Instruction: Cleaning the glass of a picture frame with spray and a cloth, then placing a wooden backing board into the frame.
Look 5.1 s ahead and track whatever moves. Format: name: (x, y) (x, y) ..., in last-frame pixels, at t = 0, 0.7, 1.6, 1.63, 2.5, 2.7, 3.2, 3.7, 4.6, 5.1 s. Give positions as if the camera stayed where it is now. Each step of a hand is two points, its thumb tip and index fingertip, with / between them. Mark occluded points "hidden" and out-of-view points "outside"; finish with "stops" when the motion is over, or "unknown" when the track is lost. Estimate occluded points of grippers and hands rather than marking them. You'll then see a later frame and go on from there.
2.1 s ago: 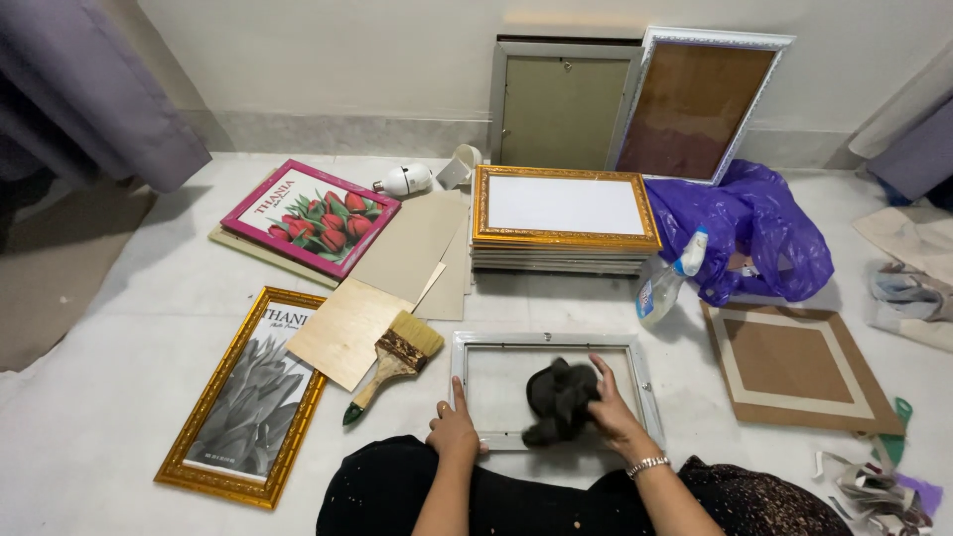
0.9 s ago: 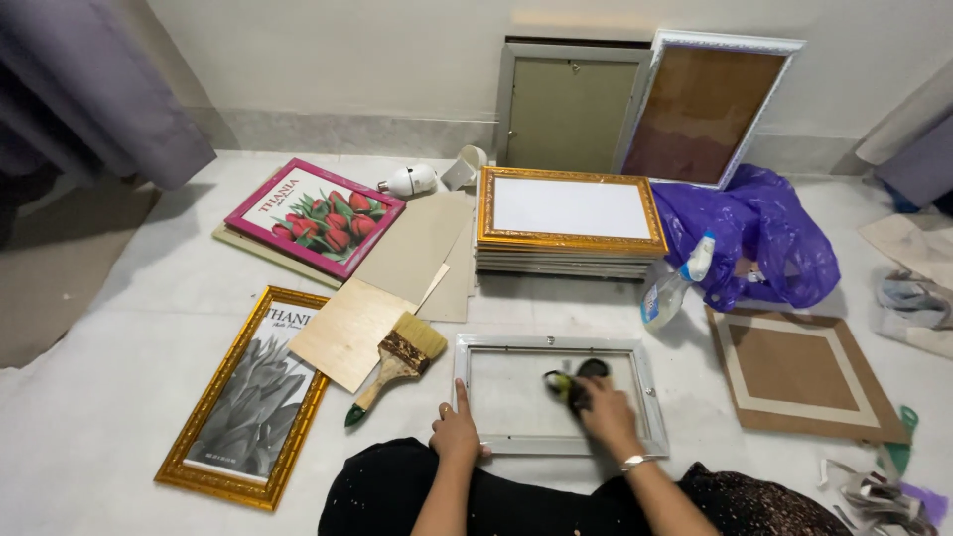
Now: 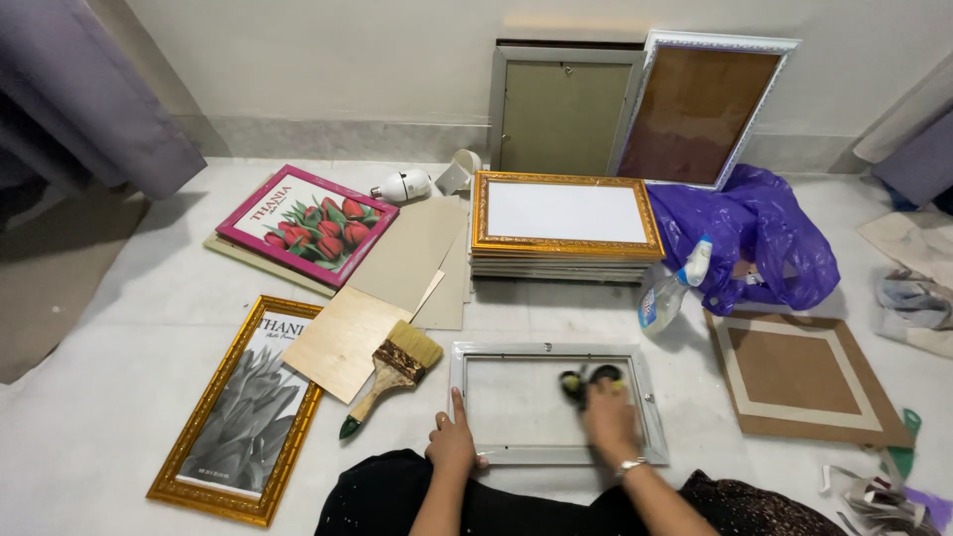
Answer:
black and yellow cloth: (588, 384) (496, 378) (509, 412) (522, 408) (523, 375) (586, 366) (575, 380) (488, 394) (527, 376) (475, 361)
left hand: (482, 462)/(451, 387) (484, 462)/(454, 387) (484, 458)/(454, 387) (484, 458)/(454, 386) (484, 456)/(454, 387) (486, 460)/(454, 387) (486, 461)/(454, 386) (468, 444)/(452, 386) (481, 448)/(445, 394) (485, 447)/(443, 392)
right hand: (597, 405)/(597, 396) (506, 399)/(497, 370) (529, 436)/(513, 412) (544, 433)/(528, 410) (540, 399)/(529, 372) (595, 385)/(597, 365) (583, 406)/(579, 378) (495, 422)/(488, 396) (535, 401)/(533, 380) (490, 373)/(483, 352)

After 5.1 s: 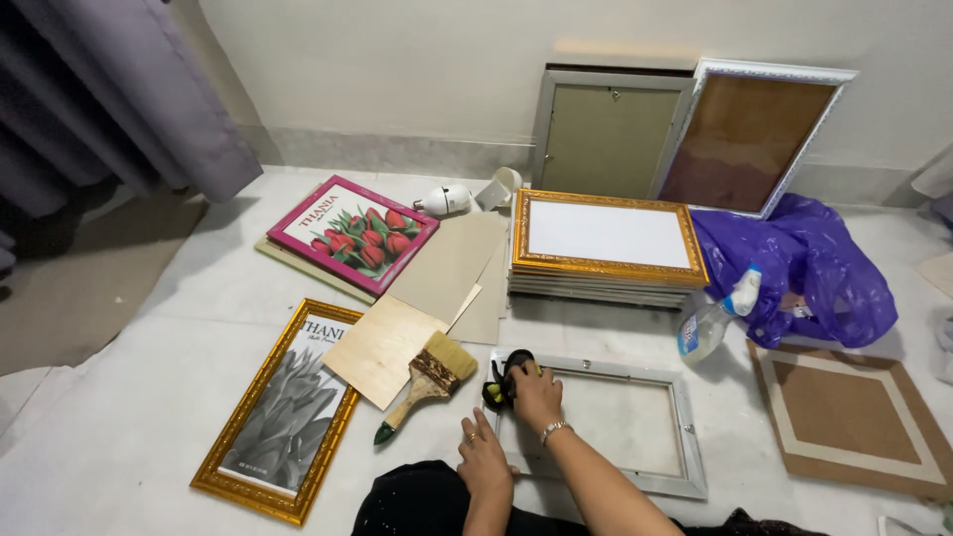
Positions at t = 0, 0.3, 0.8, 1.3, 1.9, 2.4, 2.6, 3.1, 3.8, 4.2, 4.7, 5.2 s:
black and yellow cloth: (506, 381) (541, 412) (549, 410) (643, 422) (615, 414) (476, 403) (449, 392) (419, 414) (415, 417) (403, 425) (409, 430) (413, 431)
clear plastic frame pane: (590, 421) (590, 421) (590, 421) (590, 421) (584, 432) (594, 433) (590, 431) (596, 422) (596, 420) (588, 417) (590, 413) (621, 416)
left hand: (514, 470)/(474, 411) (511, 474)/(479, 408) (507, 469)/(478, 413) (506, 467)/(476, 416) (557, 476)/(535, 445) (486, 422)/(461, 388) (449, 415)/(434, 374) (431, 421)/(425, 390) (483, 448)/(469, 424) (454, 416)/(440, 379) (443, 417)/(440, 422) (479, 420)/(479, 400)
right hand: (522, 394)/(515, 373) (556, 436)/(543, 412) (561, 436)/(554, 410) (663, 453)/(652, 423) (624, 435)/(631, 415) (606, 474)/(603, 451) (678, 462)/(668, 448) (717, 438)/(711, 432) (715, 459)/(733, 444) (723, 456)/(732, 457) (712, 457)/(707, 449) (788, 444)/(795, 429)

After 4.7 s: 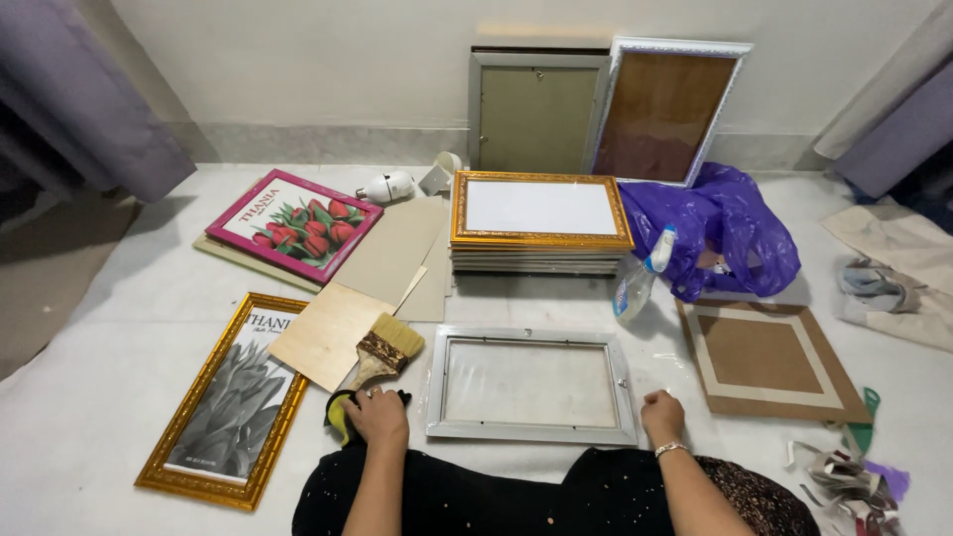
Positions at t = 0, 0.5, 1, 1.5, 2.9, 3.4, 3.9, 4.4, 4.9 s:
clear plastic frame pane: (539, 383) (561, 376) (554, 379) (552, 375) (568, 365) (536, 379) (534, 370) (526, 363) (495, 341)
left hand: (392, 397)/(390, 404) (427, 397)/(427, 378) (427, 408)/(422, 391) (436, 413)/(422, 400) (439, 415)/(424, 400) (431, 375)/(436, 385) (460, 411)/(471, 388) (457, 406)/(450, 372) (336, 368)/(311, 381)
right hand: (649, 409)/(645, 403) (705, 385)/(710, 371) (657, 403)/(670, 400) (663, 395)/(689, 403) (686, 362)/(726, 353) (485, 464)/(458, 434) (617, 424)/(621, 417) (603, 407)/(607, 384) (606, 399)/(610, 386)

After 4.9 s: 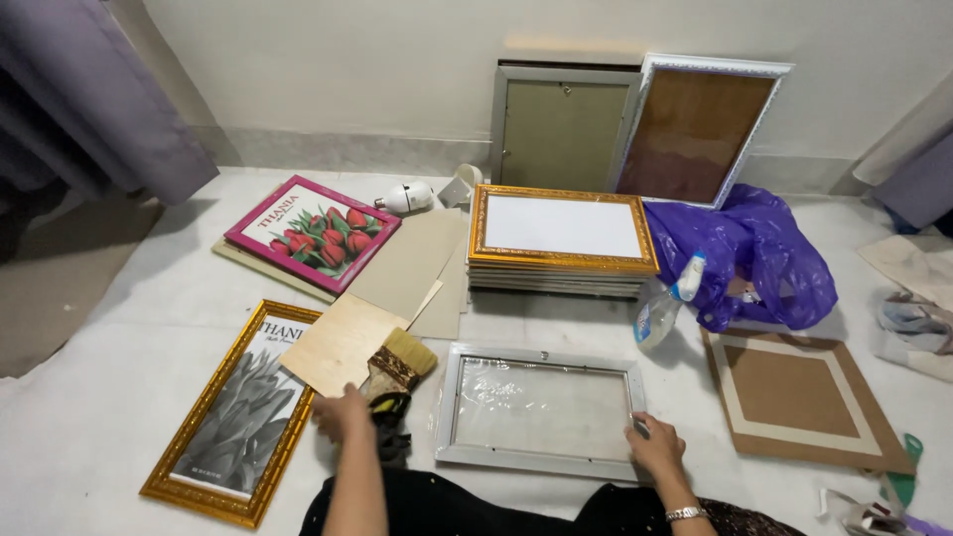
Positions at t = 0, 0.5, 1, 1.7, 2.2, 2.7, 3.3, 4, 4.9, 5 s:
light wooden backing board: (344, 347) (341, 344) (300, 325) (589, 390) (568, 394) (552, 394) stops
left hand: (351, 386)/(325, 398) (328, 385)/(324, 390) (259, 383)/(258, 383) (451, 416)/(442, 389) (466, 429)/(461, 401) (472, 431)/(457, 396) (469, 429)/(455, 396) (483, 447)/(456, 395) (480, 438)/(461, 398) (490, 442)/(490, 431)
right hand: (628, 431)/(632, 417) (634, 433)/(632, 423) (639, 426)/(635, 420) (676, 410)/(678, 400) (651, 410)/(654, 401) (631, 411)/(638, 406) (619, 422)/(635, 400) (622, 425)/(636, 405) (600, 448)/(626, 409) (601, 447)/(629, 408)

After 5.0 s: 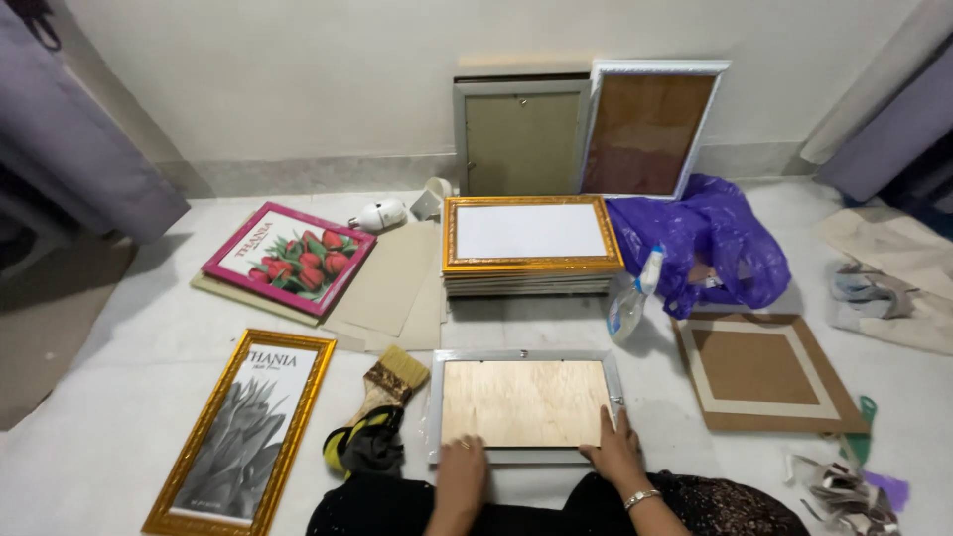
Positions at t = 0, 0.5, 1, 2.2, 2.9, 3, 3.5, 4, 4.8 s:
left hand: (475, 453)/(474, 442) (512, 486)/(506, 456) (509, 482)/(504, 451) (490, 463)/(479, 455) (485, 463)/(481, 458) (486, 462)/(479, 456) (484, 464)/(478, 460) (492, 467)/(483, 472) (454, 453)/(445, 435)
right hand: (582, 446)/(605, 406) (558, 451)/(558, 421) (561, 448)/(555, 420) (571, 468)/(570, 486) (579, 442)/(570, 467) (580, 440)/(569, 466) (575, 445)/(565, 467) (573, 455)/(573, 472) (611, 444)/(615, 411)

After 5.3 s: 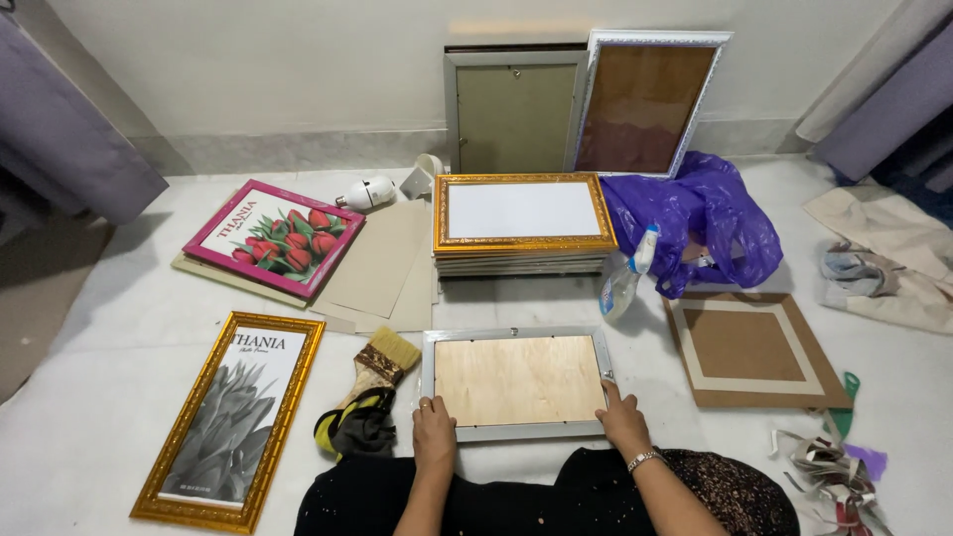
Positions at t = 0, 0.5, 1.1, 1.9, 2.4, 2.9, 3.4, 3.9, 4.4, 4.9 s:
left hand: (450, 421)/(441, 407) (446, 414)/(416, 398) (463, 419)/(463, 417) (468, 418)/(467, 417) (469, 417)/(470, 416) (470, 417)/(470, 414) (471, 420)/(470, 417) (471, 416)/(470, 413) (475, 416)/(472, 416) (380, 380)/(359, 367)
right hand: (600, 412)/(604, 380) (592, 408)/(613, 376) (589, 406)/(585, 397) (567, 404)/(568, 406) (566, 359)/(558, 330) (561, 355)/(555, 341) (561, 353)/(557, 348) (558, 389)/(561, 368) (603, 402)/(610, 387) (604, 406)/(605, 399)

